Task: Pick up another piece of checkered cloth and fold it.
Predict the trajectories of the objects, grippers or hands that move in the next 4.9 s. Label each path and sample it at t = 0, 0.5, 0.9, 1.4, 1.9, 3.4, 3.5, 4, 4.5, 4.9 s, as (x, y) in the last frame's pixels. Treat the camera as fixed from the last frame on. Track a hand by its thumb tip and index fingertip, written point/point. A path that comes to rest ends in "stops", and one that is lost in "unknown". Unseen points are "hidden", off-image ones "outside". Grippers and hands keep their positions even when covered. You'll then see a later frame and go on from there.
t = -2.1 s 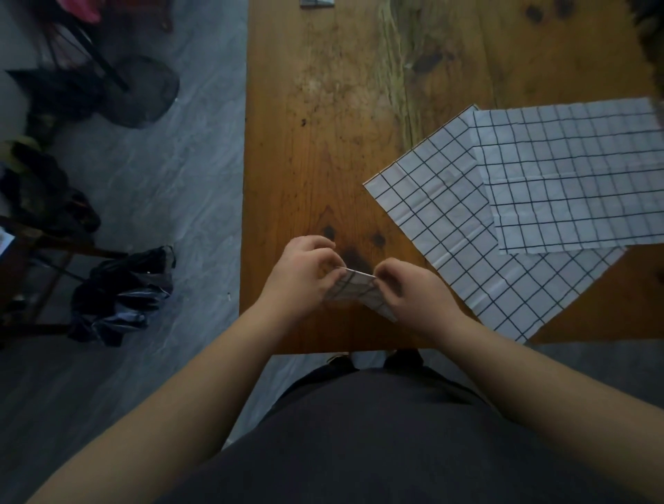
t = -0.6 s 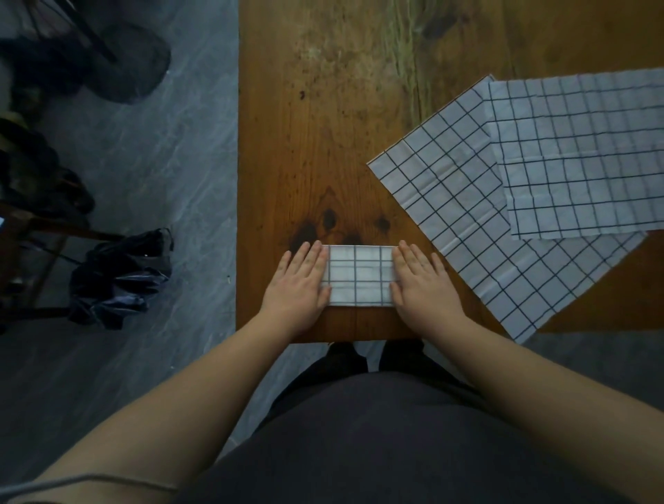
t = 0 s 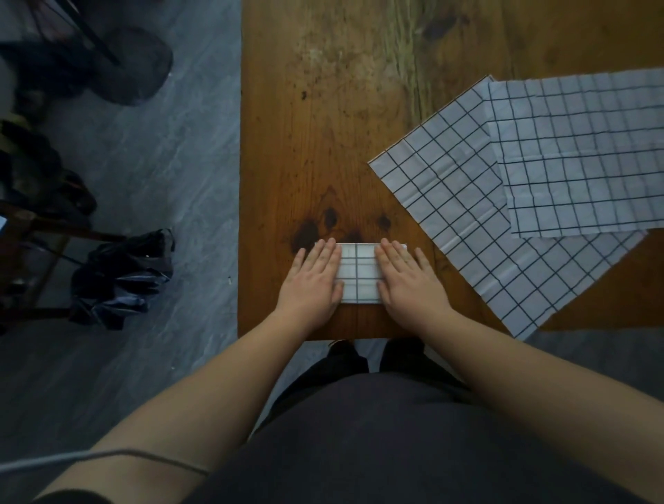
small folded white checkered cloth: (360, 273) (361, 273) (360, 276) (363, 263) (394, 268) (529, 278) (545, 275) (580, 238) (613, 233) (613, 241)
left hand: (341, 277)/(336, 241) (326, 276)/(325, 241) (325, 276)/(327, 238) (318, 262)/(296, 239) (361, 252)/(361, 239) (539, 254)/(534, 242) (555, 237)/(548, 237) (576, 216)/(574, 208) (639, 173)/(627, 177) (618, 183)/(611, 191)
right hand: (377, 276)/(379, 243) (385, 252)/(383, 237) (365, 254)/(370, 248) (378, 249)/(375, 251) (419, 250)/(412, 247) (559, 242)/(557, 246) (577, 232)/(573, 231) (609, 208)/(602, 211) (638, 186)/(630, 193) (643, 187)/(633, 200)

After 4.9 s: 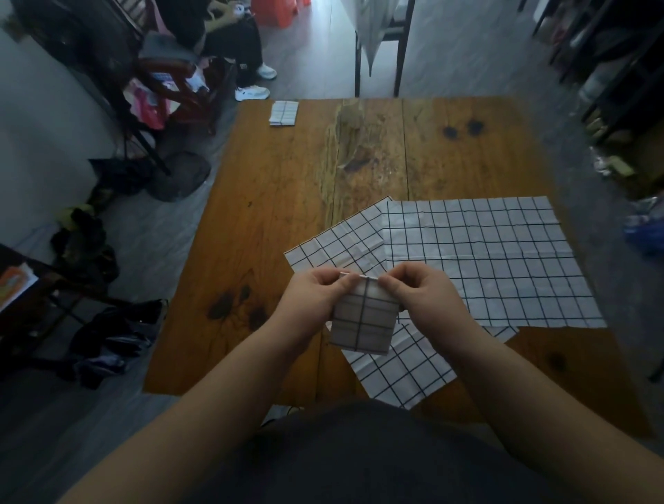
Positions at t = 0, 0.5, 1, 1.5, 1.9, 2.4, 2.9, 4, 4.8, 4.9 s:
small folded white checkered cloth: (364, 315) (358, 337) (368, 341) (377, 346) (399, 324) (360, 342) (263, 350) outside outside outside
left hand: (356, 272)/(361, 278) (370, 298)/(367, 299) (351, 300)/(354, 303) (373, 308)/(377, 317) (361, 327)/(368, 331) (352, 307)/(355, 320) (239, 365)/(251, 364) outside outside outside
right hand: (381, 277)/(380, 286) (372, 296)/(376, 304) (385, 302)/(385, 307) (375, 304)/(375, 307) (399, 277)/(397, 283) (351, 301)/(352, 307) (255, 304)/(255, 310) outside outside outside

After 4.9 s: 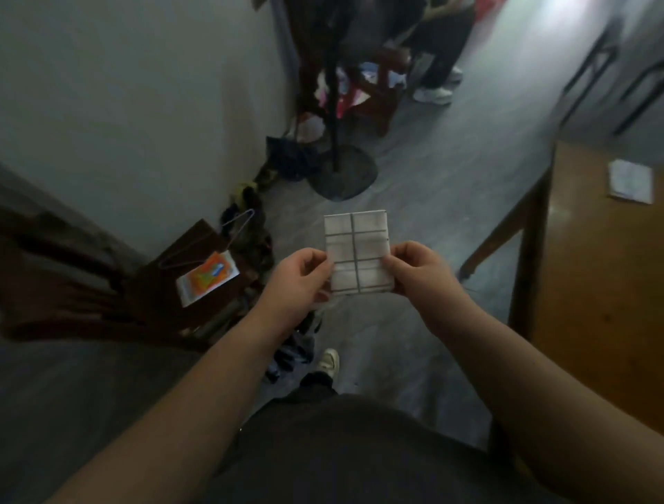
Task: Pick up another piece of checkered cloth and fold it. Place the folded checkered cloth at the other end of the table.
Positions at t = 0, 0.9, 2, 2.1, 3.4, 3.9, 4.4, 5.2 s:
small folded white checkered cloth: (358, 253) (501, 63) outside outside outside stops
left hand: (331, 261)/(335, 266) (482, 54)/(481, 61) outside outside outside outside outside outside
right hand: (380, 257)/(380, 263) (521, 60)/(513, 65) outside outside outside outside outside outside

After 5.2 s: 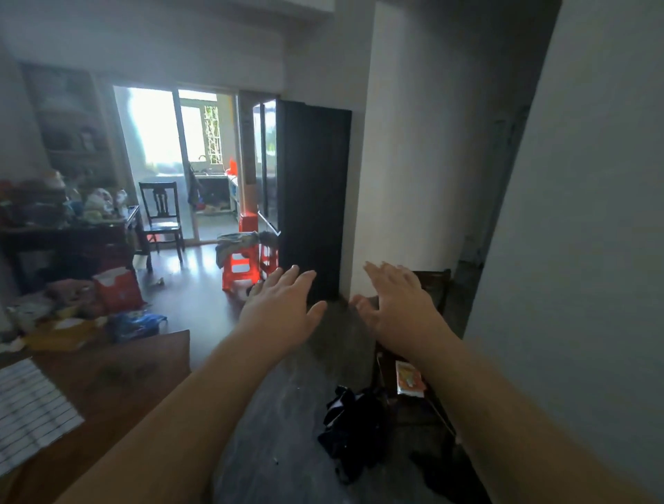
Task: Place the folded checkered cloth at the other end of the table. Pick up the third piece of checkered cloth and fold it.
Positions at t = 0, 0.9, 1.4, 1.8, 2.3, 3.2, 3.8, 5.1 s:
left hand: (325, 299)/(311, 265) (270, 226)/(263, 214) (254, 214)/(243, 205) (228, 212)/(217, 205) (174, 207)/(162, 202) (94, 242)/(76, 246) (13, 309)/outside outside
right hand: (354, 294)/(367, 258) (292, 218)/(297, 204) (271, 209)/(272, 199) (241, 206)/(240, 198) (189, 199)/(187, 193) (95, 230)/(78, 230) outside outside

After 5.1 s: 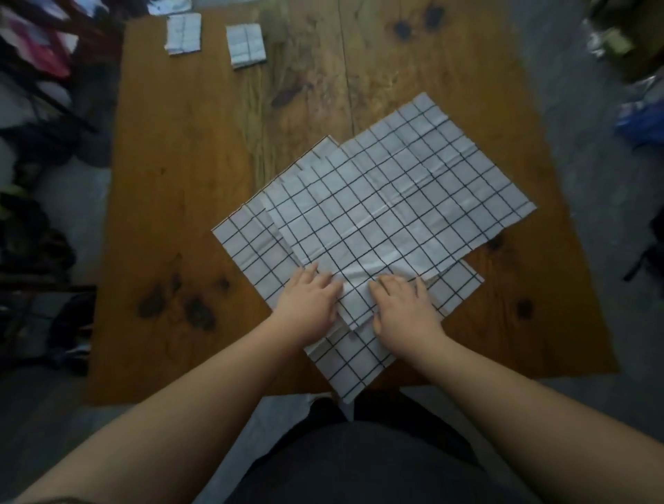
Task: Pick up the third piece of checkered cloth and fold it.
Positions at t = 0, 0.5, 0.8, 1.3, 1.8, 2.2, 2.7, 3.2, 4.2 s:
white checkered cloth: (394, 206) (283, 261) (276, 275) (275, 280) (271, 298) (270, 303) (256, 321) (266, 284) (278, 265)
left hand: (339, 301)/(344, 274) (274, 392)/(282, 353) (275, 409)/(288, 368) (239, 388)/(235, 341) (231, 417)/(236, 372) (211, 410)/(221, 393) (188, 415)/(195, 408) (188, 281)/(198, 273) (238, 298)/(242, 265)
right hand: (375, 312)/(371, 277) (308, 355)/(306, 326) (324, 382)/(322, 344) (306, 403)/(296, 360) (333, 418)/(315, 377) (337, 415)/(318, 387) (337, 396)/(333, 384) (332, 266)/(332, 265) (322, 267)/(313, 252)

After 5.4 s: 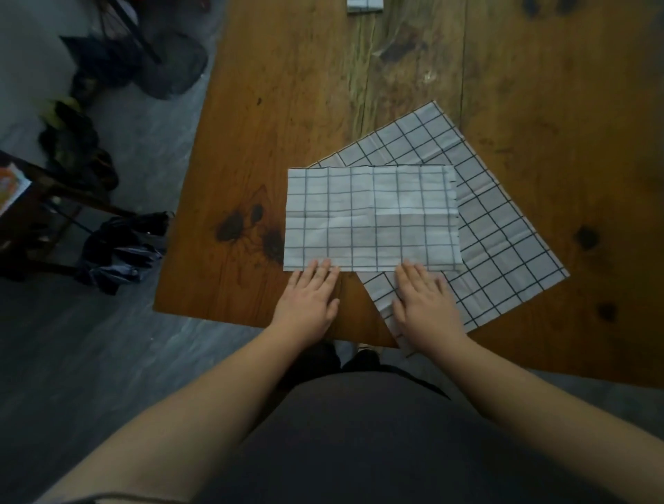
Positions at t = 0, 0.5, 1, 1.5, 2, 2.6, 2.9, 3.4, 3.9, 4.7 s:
white checkered cloth: (372, 218) (371, 217) (371, 217) (373, 217) (371, 216) (374, 214) (369, 213) (376, 214) (329, 223) (409, 249)
left hand: (337, 295)/(336, 260) (335, 291)/(329, 254) (335, 297)/(332, 262) (324, 286)/(322, 259) (364, 266)/(365, 263) (361, 258)/(363, 255) (350, 244)/(354, 240) (346, 209)/(351, 203) (308, 190)/(331, 176) (417, 154)/(432, 157)
right hand: (394, 294)/(400, 261) (400, 293)/(407, 258) (395, 298)/(401, 265) (419, 285)/(419, 266) (399, 268)/(397, 265) (404, 249)/(402, 255) (414, 251)/(410, 250) (417, 234)/(417, 222) (386, 202)/(382, 181) (459, 183)/(449, 194)

